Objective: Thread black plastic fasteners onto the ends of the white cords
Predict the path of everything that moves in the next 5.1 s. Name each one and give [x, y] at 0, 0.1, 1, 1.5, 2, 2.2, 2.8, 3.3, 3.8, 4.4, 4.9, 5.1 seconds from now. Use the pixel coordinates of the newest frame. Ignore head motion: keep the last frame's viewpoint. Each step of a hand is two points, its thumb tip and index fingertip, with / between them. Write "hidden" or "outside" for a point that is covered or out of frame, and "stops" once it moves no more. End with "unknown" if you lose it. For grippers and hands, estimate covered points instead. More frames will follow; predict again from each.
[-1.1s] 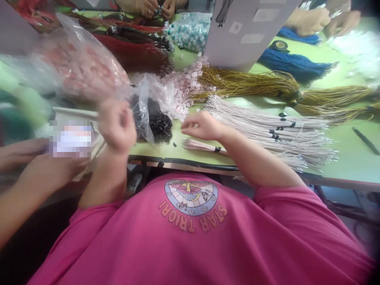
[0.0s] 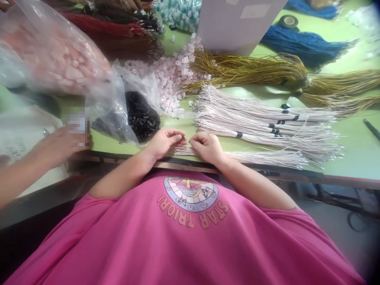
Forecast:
thin taped bundle of white cords: [243, 157] [244, 156] [247, 158] [248, 161] [244, 160] [239, 163] [237, 168] [239, 166] [224, 166] [227, 161] [239, 161] [238, 161]
small black plastic fastener: hidden hidden [188, 140] [187, 134] [218, 122] [210, 126] [188, 133] stops
handful of black plastic fasteners: hidden hidden hidden hidden hidden hidden hidden hidden [148, 122] [139, 117] [164, 136] [170, 138]
left hand: [183, 136]/[183, 135] [184, 137]/[184, 136] [187, 142]/[187, 140] [183, 140]/[183, 134] [182, 156]/[180, 158] [181, 155]/[178, 155] [149, 121]/[148, 118] [153, 119]/[151, 118] [147, 117]/[147, 114] [146, 113]/[148, 113] [172, 131]/[176, 125] [179, 135]/[178, 131]
right hand: [192, 142]/[191, 146] [192, 142]/[191, 146] [192, 144]/[190, 148] [194, 139]/[193, 141] [212, 128]/[216, 131] [207, 136]/[209, 132] [184, 151]/[186, 155] [185, 151]/[187, 153] [181, 149]/[187, 153] [187, 146]/[188, 149] [189, 145]/[191, 149] [191, 144]/[190, 146]

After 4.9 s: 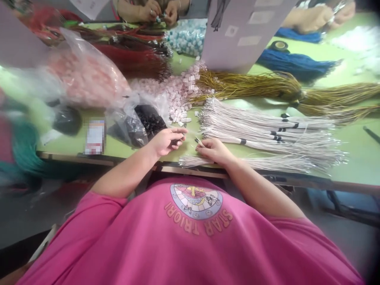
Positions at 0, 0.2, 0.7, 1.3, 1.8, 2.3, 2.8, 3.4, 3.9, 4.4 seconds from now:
handful of black plastic fasteners: [175, 142] [180, 144] [181, 143] [184, 140] [184, 142] [185, 141] [177, 136] [183, 144] [184, 145] [183, 141]
left hand: [183, 137]/[186, 133] [188, 141]/[187, 137] [192, 140]/[189, 136] [194, 143]/[193, 140] [195, 146]/[194, 144] [194, 144]/[194, 142] [179, 129]/[185, 130] [192, 136]/[191, 139] [194, 141]/[192, 141] [192, 143]/[192, 140]
right hand: [198, 150]/[199, 154] [199, 149]/[199, 151] [201, 144]/[202, 147] [201, 146]/[200, 149] [200, 146]/[200, 150] [199, 144]/[199, 148] [202, 143]/[201, 143] [199, 144]/[198, 147] [200, 145]/[201, 149] [199, 145]/[200, 150]

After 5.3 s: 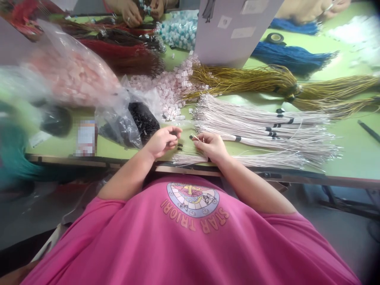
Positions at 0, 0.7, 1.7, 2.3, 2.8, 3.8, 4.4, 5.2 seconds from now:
handful of black plastic fasteners: [173, 135] [176, 142] [177, 139] [178, 141] [171, 137] [177, 141] stops
left hand: [178, 140]/[181, 133] [185, 139]/[185, 138] [187, 141]/[187, 139] [189, 144]/[190, 142] [178, 129]/[178, 134] [187, 141]/[185, 137] [187, 137]/[185, 140] [189, 144]/[187, 141]
right hand: [194, 142]/[194, 141] [194, 144]/[194, 148] [195, 143]/[194, 148] [191, 143]/[196, 150] [195, 142]/[195, 141] [194, 144]/[194, 146] [194, 143]/[196, 148] [193, 143]/[197, 148]

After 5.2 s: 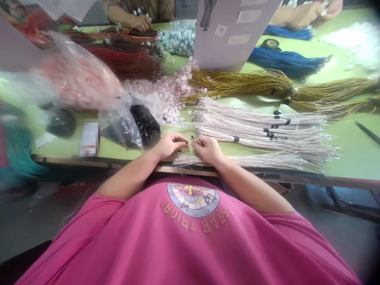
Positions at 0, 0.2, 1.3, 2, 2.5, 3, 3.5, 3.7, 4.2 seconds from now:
left hand: [188, 144]/[187, 142] [190, 145]/[188, 143] [177, 133]/[183, 133] [184, 143]/[183, 140] [186, 140]/[184, 139] [186, 143]/[186, 139] [188, 144]/[189, 142] [185, 141]/[186, 139] [181, 141]/[182, 137]
right hand: [193, 144]/[196, 149] [192, 144]/[195, 149] [195, 143]/[193, 140] [193, 144]/[193, 147] [193, 145]/[194, 148] [194, 143]/[194, 146] [192, 144]/[192, 146] [194, 143]/[193, 142] [194, 144]/[191, 145]

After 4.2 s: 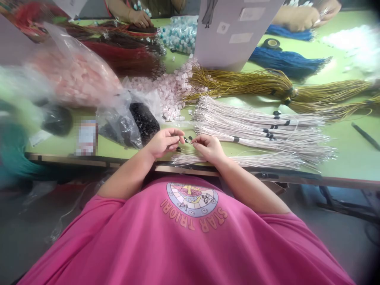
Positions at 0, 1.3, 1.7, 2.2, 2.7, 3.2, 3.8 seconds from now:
left hand: [181, 140]/[182, 137] [186, 142]/[186, 140] [188, 144]/[188, 142] [182, 133]/[184, 134] [188, 144]/[188, 141] stops

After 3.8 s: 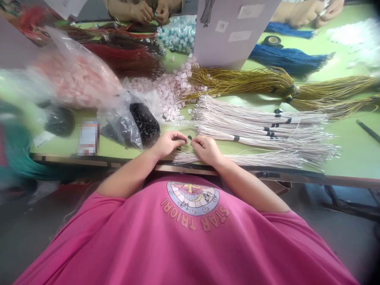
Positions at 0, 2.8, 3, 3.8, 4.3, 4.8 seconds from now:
handful of black plastic fasteners: [176, 139] [160, 144] [162, 148] [164, 146] [164, 146] hidden
left hand: [188, 143]/[186, 140] [166, 145]/[167, 142] [164, 150]/[166, 144] [175, 157]/[174, 149] [185, 160]/[181, 159] [179, 151]/[181, 148]

